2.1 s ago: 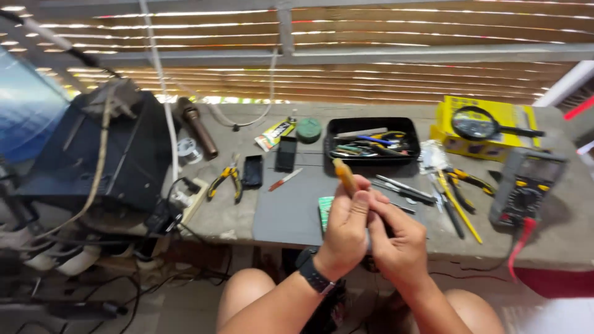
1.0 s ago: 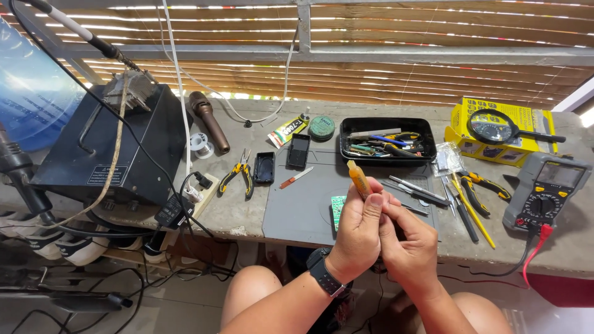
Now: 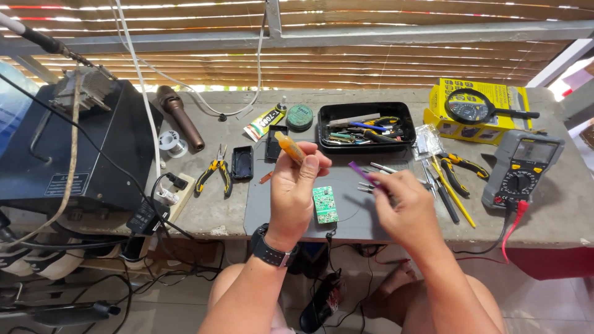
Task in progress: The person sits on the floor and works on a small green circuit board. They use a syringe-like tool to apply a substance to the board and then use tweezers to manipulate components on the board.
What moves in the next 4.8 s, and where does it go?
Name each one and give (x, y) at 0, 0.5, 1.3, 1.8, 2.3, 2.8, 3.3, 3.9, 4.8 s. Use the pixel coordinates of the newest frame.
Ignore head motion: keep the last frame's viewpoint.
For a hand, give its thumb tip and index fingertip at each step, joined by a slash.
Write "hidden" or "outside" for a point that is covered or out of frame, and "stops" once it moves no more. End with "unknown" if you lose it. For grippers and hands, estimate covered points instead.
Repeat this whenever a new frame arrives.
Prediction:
amber flux syringe: (292, 150) (304, 153) (300, 150) (302, 151) (323, 163) (317, 174) (305, 170) (293, 168) (302, 179)
purple-handled craft knife: (367, 177) (358, 179) (350, 188) (356, 171) (325, 182) stops
metal tweezers: (368, 189) (368, 189) hidden hidden (378, 173) (357, 170) (373, 182) (330, 179) (362, 165)
left hand: (311, 157)/(316, 148) (316, 161)/(321, 153) (306, 157)/(317, 151) (308, 159)/(319, 153) (322, 169)/(325, 161) (316, 175)/(323, 167) (305, 172)/(310, 163) (293, 169)/(298, 160) (303, 185)/(307, 174)
right hand: (378, 190)/(370, 177) (379, 178)/(374, 177) (361, 209)/(352, 197) (365, 192)/(358, 183) (368, 188)/(364, 172) (364, 185)/(358, 176) (379, 192)/(377, 186) (355, 172)/(356, 162) (360, 191)/(355, 182)

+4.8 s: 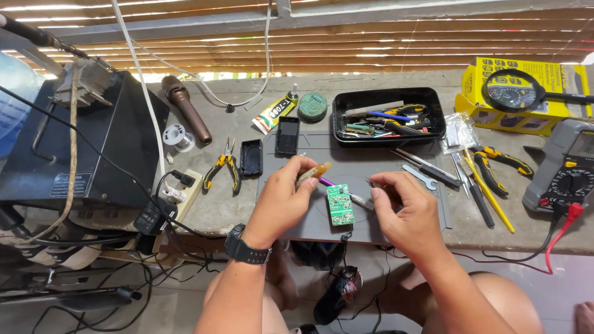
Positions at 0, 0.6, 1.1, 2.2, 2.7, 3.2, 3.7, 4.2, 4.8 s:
amber flux syringe: (313, 173) (311, 159) (332, 164) (317, 180) stops
purple-handled craft knife: (342, 190) (377, 177) (440, 169) stops
metal tweezers: (377, 186) (427, 176) (466, 167) (351, 179) stops
left hand: (313, 180)/(318, 169) (313, 164)/(316, 154) (332, 171)/(337, 160) (319, 186)/(324, 172) stops
right hand: (377, 188)/(372, 178) (408, 196)/(395, 181) (460, 174)/(465, 154) (356, 182)/(352, 174) (354, 183)/(350, 176) stops

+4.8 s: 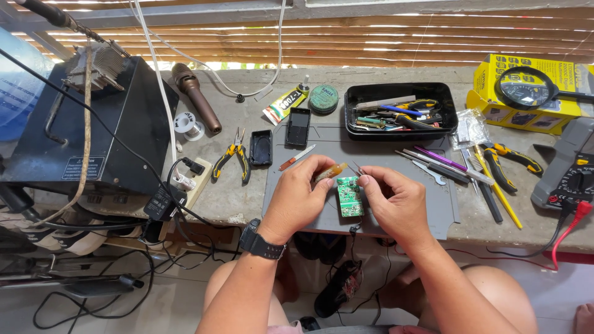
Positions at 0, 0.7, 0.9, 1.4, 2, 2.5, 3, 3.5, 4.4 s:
metal tweezers: (360, 173) (365, 175) (381, 196) (379, 204) (375, 202) stops
left hand: (331, 179)/(336, 164) (328, 177)/(333, 164) (323, 181)/(328, 171) (335, 181)/(333, 178) stops
right hand: (366, 177)/(361, 171) (373, 177)/(366, 173) (386, 198)/(378, 193) (384, 203)/(379, 203) (380, 203)/(376, 199) stops

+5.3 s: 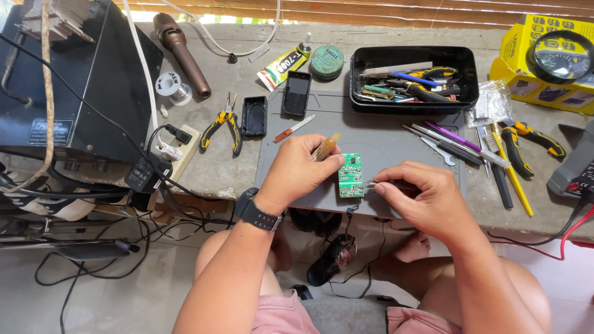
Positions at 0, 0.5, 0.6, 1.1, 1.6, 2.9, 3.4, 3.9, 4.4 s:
amber flux syringe: (326, 148) (325, 148) (325, 147) (328, 145) (334, 154) (339, 157) (338, 158) (339, 158) (317, 144)
metal tweezers: (373, 185) (373, 183) (375, 182) (390, 154) (381, 157) (378, 157) (377, 158) (377, 159) (386, 154)
left hand: (337, 159)/(339, 156) (336, 158)/(337, 155) (336, 158)/(338, 155) (336, 148)/(343, 133) (345, 162)/(346, 145) (349, 167)/(351, 149) (348, 166)/(352, 149) (350, 167)/(353, 150) (326, 151)/(317, 130)
right hand: (379, 184)/(373, 181) (380, 182)/(374, 179) (381, 179)/(375, 176) (398, 160)/(395, 150) (389, 160)/(390, 150) (387, 162)/(387, 152) (385, 162)/(385, 152) (384, 162)/(385, 153) (393, 159)/(394, 149)

